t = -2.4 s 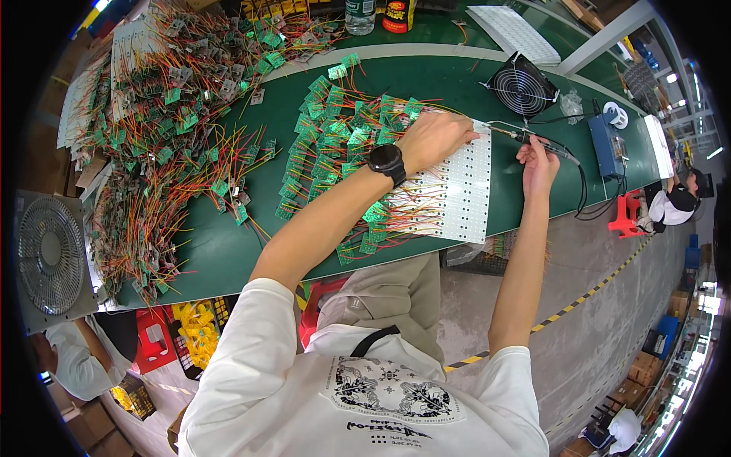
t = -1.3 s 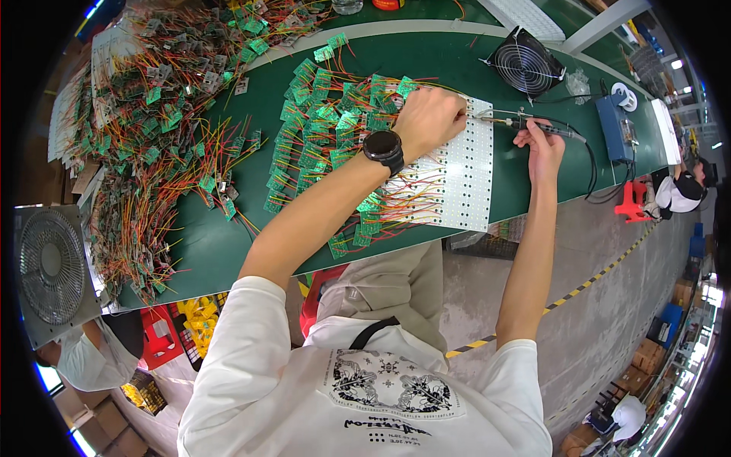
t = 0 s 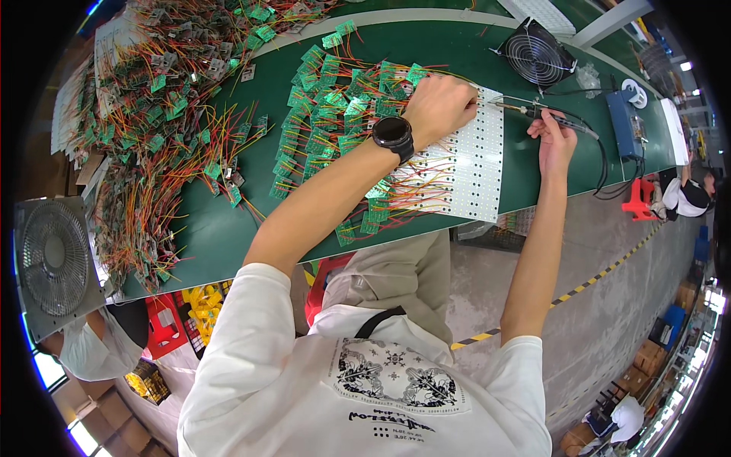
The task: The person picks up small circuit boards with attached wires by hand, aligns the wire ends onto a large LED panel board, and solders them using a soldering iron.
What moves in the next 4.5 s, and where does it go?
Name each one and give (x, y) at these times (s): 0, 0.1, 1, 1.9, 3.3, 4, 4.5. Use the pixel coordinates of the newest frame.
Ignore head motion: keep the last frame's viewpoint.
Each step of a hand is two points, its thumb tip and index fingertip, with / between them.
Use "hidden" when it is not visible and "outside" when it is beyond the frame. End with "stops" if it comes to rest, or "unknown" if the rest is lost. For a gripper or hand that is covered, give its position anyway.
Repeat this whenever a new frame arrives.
small green circuit board with wires: (231, 175) (231, 175) (237, 175) (236, 237) (413, 129) hidden hidden
left hand: (469, 106)/(465, 103) (471, 107)/(466, 101) (243, 171)/(231, 169) (238, 245)/(230, 239) (435, 96)/(438, 91) (476, 119)/(476, 114) (461, 114)/(460, 112)

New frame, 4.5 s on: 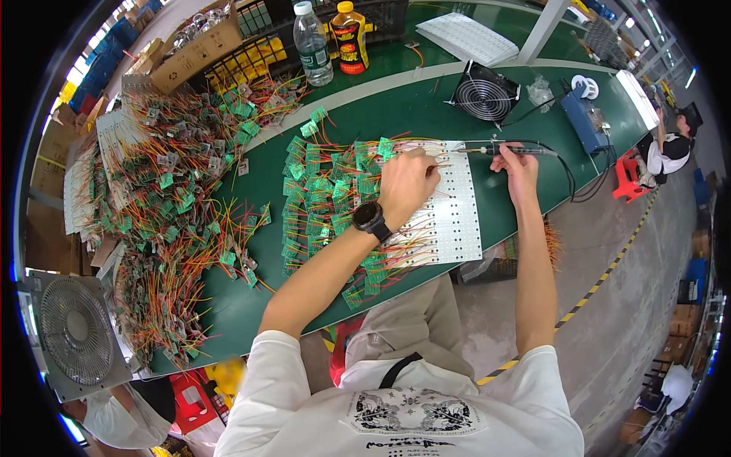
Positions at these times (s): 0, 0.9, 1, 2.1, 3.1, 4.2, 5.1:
left hand: (433, 170)/(432, 168) (432, 169)/(430, 166) (431, 169)/(430, 166) (455, 187)/(444, 184) (443, 169)/(437, 166) unknown

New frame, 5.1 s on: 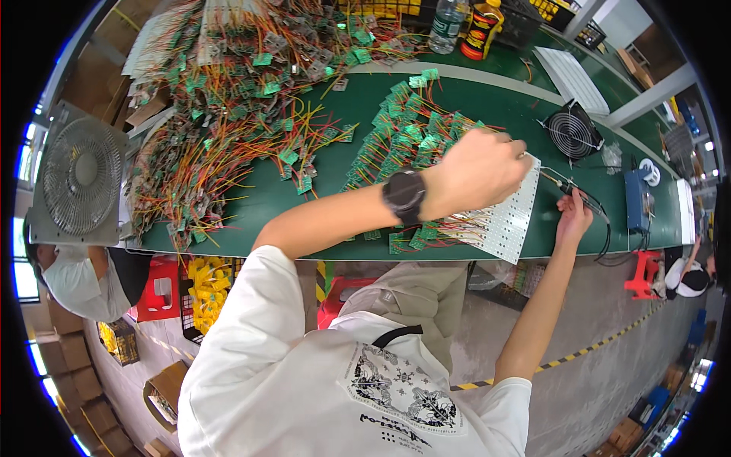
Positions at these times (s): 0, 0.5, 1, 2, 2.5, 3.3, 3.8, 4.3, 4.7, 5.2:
small green circuit board with wires: (346, 134) (344, 147) (343, 163) (319, 208) (486, 164) hidden hidden hidden hidden hidden
left hand: (515, 175)/(507, 166) (359, 142)/(351, 129) (329, 163)/(337, 155) (317, 191)/(313, 187) (501, 140)/(507, 131) (515, 173)/(510, 171) (509, 174)/(508, 172) stops

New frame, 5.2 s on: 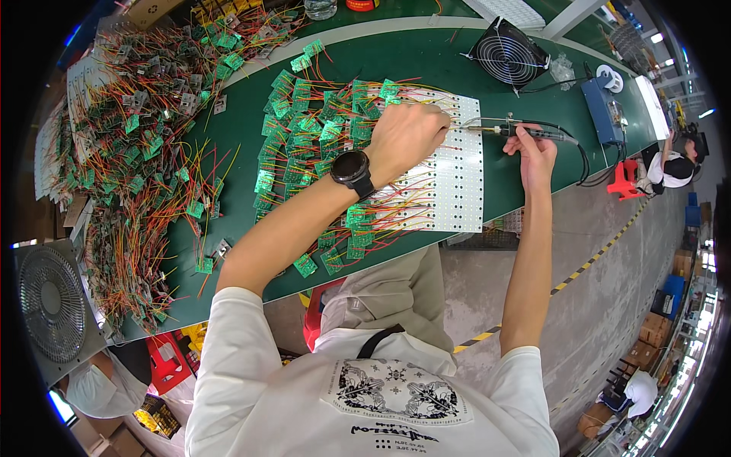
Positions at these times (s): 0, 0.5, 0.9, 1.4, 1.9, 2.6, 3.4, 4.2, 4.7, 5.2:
small green circuit board with wires: (204, 265) (204, 265) (204, 265) (204, 265) (204, 265) (204, 265) (204, 265) (202, 260) (209, 281) (249, 239)
left hand: (442, 131)/(439, 128) (459, 152)/(455, 134) (445, 148)/(444, 140) (444, 133)/(441, 127) (442, 132)/(442, 127) (437, 136)/(444, 128) (451, 145)/(453, 130) (207, 254)/(195, 256) (205, 274)/(205, 273) (237, 230)/(233, 232)

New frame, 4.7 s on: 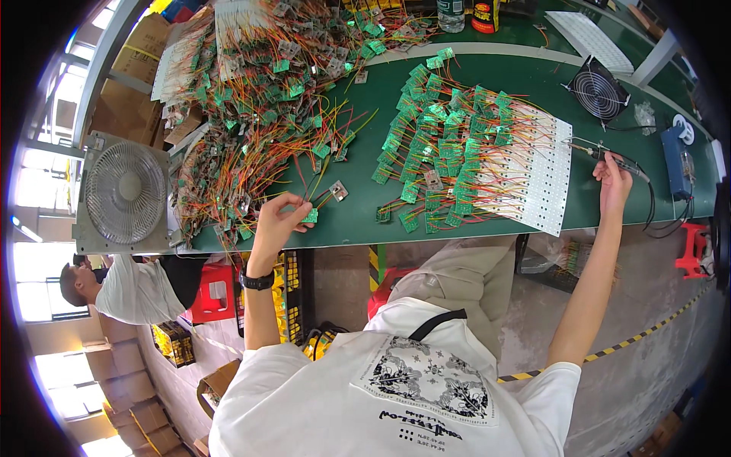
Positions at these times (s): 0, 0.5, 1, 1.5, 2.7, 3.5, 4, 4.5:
small green circuit board with wires: (310, 215) (365, 183) (541, 137) hidden hidden hidden hidden hidden
left hand: (309, 206)/(308, 207) (358, 172)/(355, 172) (543, 109)/(543, 104) (553, 129)/(551, 131) (538, 149)/(537, 146) (538, 149)/(536, 146) (538, 149)/(536, 147) (547, 151)/(543, 144)
right hand: (608, 155)/(604, 151) (605, 153)/(602, 150) (606, 154)/(602, 154) (609, 152)/(605, 150) (599, 166)/(597, 162) (599, 166)/(596, 160) (599, 166)/(596, 161) (606, 164)/(603, 161)

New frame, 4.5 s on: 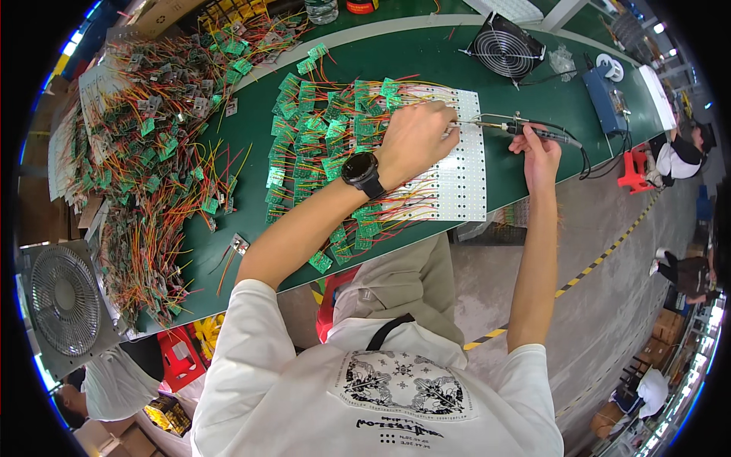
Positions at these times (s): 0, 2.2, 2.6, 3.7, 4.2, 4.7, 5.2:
small green and gray circuit board with wires: (240, 243) (240, 243) (240, 243) hidden (237, 246) (233, 257) (232, 256)
left hand: (454, 132)/(448, 125) (448, 131)/(444, 126) (446, 131)/(443, 126) (426, 121)/(425, 100) (241, 251)/(226, 260) (229, 256)/(223, 245) (224, 260)/(219, 242)

